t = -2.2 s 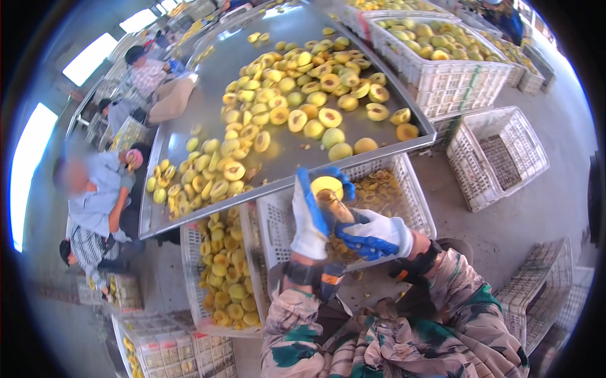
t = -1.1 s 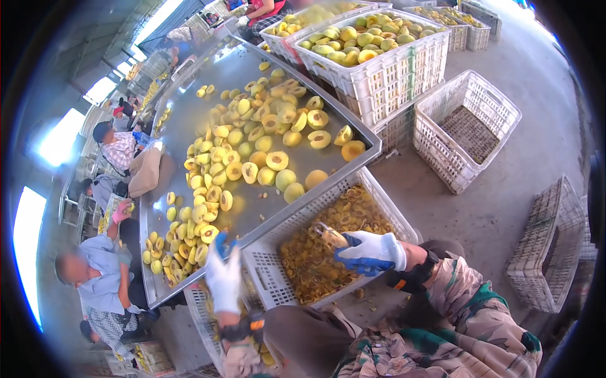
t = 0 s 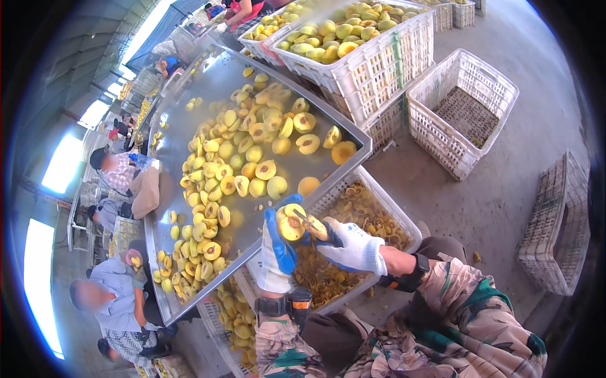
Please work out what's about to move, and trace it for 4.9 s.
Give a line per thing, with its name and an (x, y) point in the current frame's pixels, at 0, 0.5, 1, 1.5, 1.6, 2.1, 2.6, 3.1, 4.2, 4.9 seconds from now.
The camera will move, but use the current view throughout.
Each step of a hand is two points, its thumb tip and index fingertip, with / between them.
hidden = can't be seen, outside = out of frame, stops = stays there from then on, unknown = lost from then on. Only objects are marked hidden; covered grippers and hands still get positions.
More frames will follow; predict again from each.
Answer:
wooden-handled pitting knife: (313, 226) (315, 240) (319, 237) (319, 242) (316, 243) (316, 250) (318, 257) (316, 262) (329, 232) (312, 231)
greenish-yellow peach half: (290, 221) (294, 237) (295, 230) (299, 232) (298, 234) (301, 235) (309, 242) (282, 260) hidden hidden
yellow peach half: (242, 185) (242, 185) (242, 185) (242, 185) (242, 185) (242, 185) (242, 185) (242, 185) (247, 195) (286, 227)
left hand: (265, 211)/(293, 201) (281, 220)/(303, 219) (270, 225)/(288, 211) (284, 226)/(296, 214) (270, 225)/(298, 214) (278, 222)/(303, 219) (291, 215)/(316, 227) (257, 242)/(280, 245) (251, 203)/(239, 191) (262, 219)/(283, 208)
right hand: (320, 249)/(321, 230) (326, 258)/(331, 244) (322, 258)/(327, 248) (318, 264)/(322, 253) (321, 267)/(326, 251) (322, 269)/(327, 253) (320, 269)/(320, 271) (329, 274)/(327, 281) (330, 254)/(335, 245) (317, 252)/(322, 236)

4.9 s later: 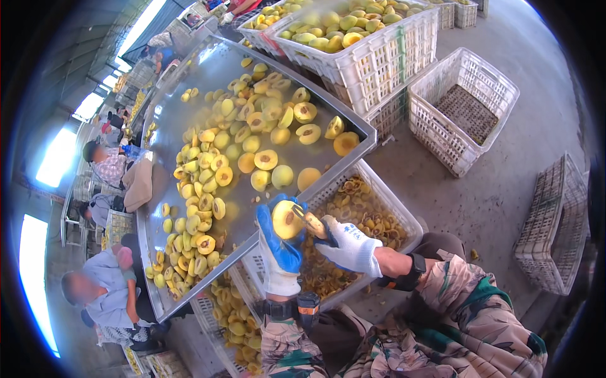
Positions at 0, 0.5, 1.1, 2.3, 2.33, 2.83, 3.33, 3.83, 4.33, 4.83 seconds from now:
wooden-handled pitting knife: (312, 224) (311, 224) (312, 236) (322, 242) (326, 240) (321, 242) (317, 231) (312, 233) (312, 242) (313, 247)
yellow peach half: (287, 219) (293, 216) (298, 222) (252, 272) (243, 284) hidden hidden hidden hidden hidden
yellow peach half: (219, 208) (219, 208) (219, 208) (219, 208) (219, 208) (219, 207) (237, 199) (289, 232) (296, 230) (297, 231)
left hand: (260, 211)/(283, 200) (281, 211)/(285, 202) (268, 203)/(297, 206) (234, 252)/(253, 251) (224, 265)/(242, 263) (219, 213)/(203, 204) (243, 208)/(237, 193) (259, 224)/(286, 213) (265, 215)/(291, 214) (269, 217)/(291, 215)
right hand: (318, 246)/(323, 229) (314, 246)/(320, 230) (319, 261)/(324, 247) (334, 266)/(335, 267) (335, 263)/(336, 265) (330, 263)/(330, 260) (320, 254)/(322, 250) (318, 256)/(323, 242) (317, 266)/(323, 252) (318, 268)/(320, 260)

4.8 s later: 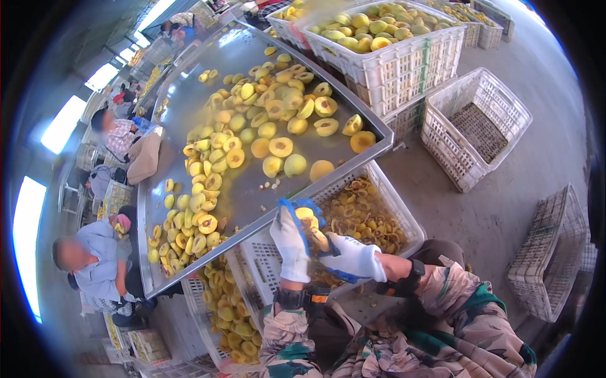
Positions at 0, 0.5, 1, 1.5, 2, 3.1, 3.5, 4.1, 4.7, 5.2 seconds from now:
wooden-handled pitting knife: (318, 238) (328, 234) (330, 228) (323, 219) (325, 219) (322, 228) (327, 238) (326, 236) (328, 238) (325, 231)
yellow peach half: (306, 219) (269, 241) hidden hidden hidden hidden hidden hidden hidden hidden
yellow peach half: (207, 224) (207, 224) (209, 222) (227, 214) (311, 214) (306, 225) (311, 236) (314, 228) (317, 231) (311, 223)
left hand: (280, 202)/(301, 203) (245, 227)/(269, 228) (210, 223)/(196, 220) (227, 222)/(219, 204) (289, 209)/(302, 203) (287, 208)/(310, 208) (315, 223)/(318, 220) (301, 203)/(321, 219) (304, 204)/(319, 220) (292, 201)/(317, 204)
right hand: (320, 260)/(323, 252) (341, 257)/(340, 259) (337, 250)/(338, 252) (325, 243)/(325, 240) (332, 235)/(339, 223) (329, 247)/(335, 232) (336, 257)/(341, 242) (330, 258)/(338, 246) (331, 260)/(338, 247) (325, 253)/(332, 241)

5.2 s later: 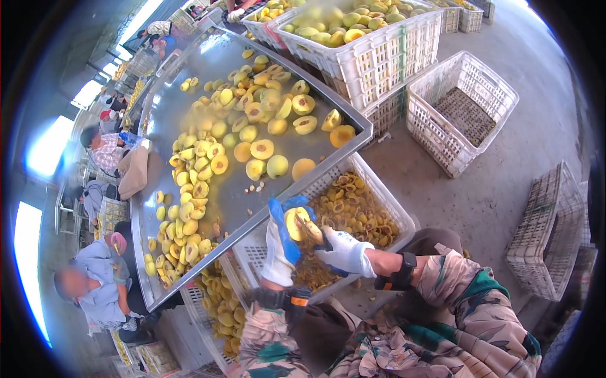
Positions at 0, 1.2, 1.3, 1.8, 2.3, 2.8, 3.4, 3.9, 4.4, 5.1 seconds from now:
wooden-handled pitting knife: (312, 230) (317, 242) (317, 241) (313, 243) (290, 249) (289, 249) (316, 235) (301, 234) (302, 226) (301, 239)
yellow peach half: (296, 223) (303, 225) (304, 224) (309, 222) (283, 227) (271, 246) hidden hidden hidden hidden
yellow peach half: hidden hidden hidden hidden hidden hidden hidden (205, 239) (283, 220) (291, 223)
left hand: (275, 202)/(302, 203) (269, 205)/(302, 207) (270, 205)/(301, 206) (282, 201)/(310, 207) (251, 213)/(285, 210) (269, 235)/(280, 229) (196, 251)/(178, 250) (205, 237)/(200, 228) (253, 213)/(275, 207) (261, 210)/(287, 210)
right hand: (313, 251)/(320, 239) (322, 263)/(323, 253) (321, 264)/(322, 255) (325, 256)/(331, 261) (301, 262)/(304, 268) (306, 265)/(305, 272) (323, 253)/(326, 254) (306, 257)/(307, 254) (306, 250)/(312, 236) (312, 258)/(315, 263)

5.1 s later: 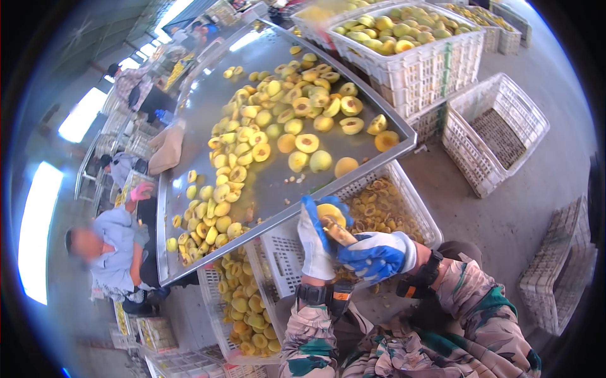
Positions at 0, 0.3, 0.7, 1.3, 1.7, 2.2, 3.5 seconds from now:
wooden-handled pitting knife: (338, 232) (358, 219) (350, 228) (339, 225) (347, 219) (342, 222) (340, 231)
yellow peach half: (329, 216) (261, 255) hidden hidden hidden hidden hidden
yellow peach half: hidden hidden hidden (278, 203) (327, 209) (328, 210) (330, 216)
left hand: (303, 200)/(327, 203) (240, 240)/(255, 241) (222, 202)/(205, 193) (253, 205)/(276, 193) (308, 207)/(325, 195) (309, 205)/(324, 194) (305, 202)/(333, 201)
right hand: (347, 252)/(348, 257) (366, 240)/(370, 246) (355, 250)/(355, 251) (340, 248)/(340, 243) (345, 239)/(347, 232) (341, 245)/(343, 237) (343, 255)/(348, 245)

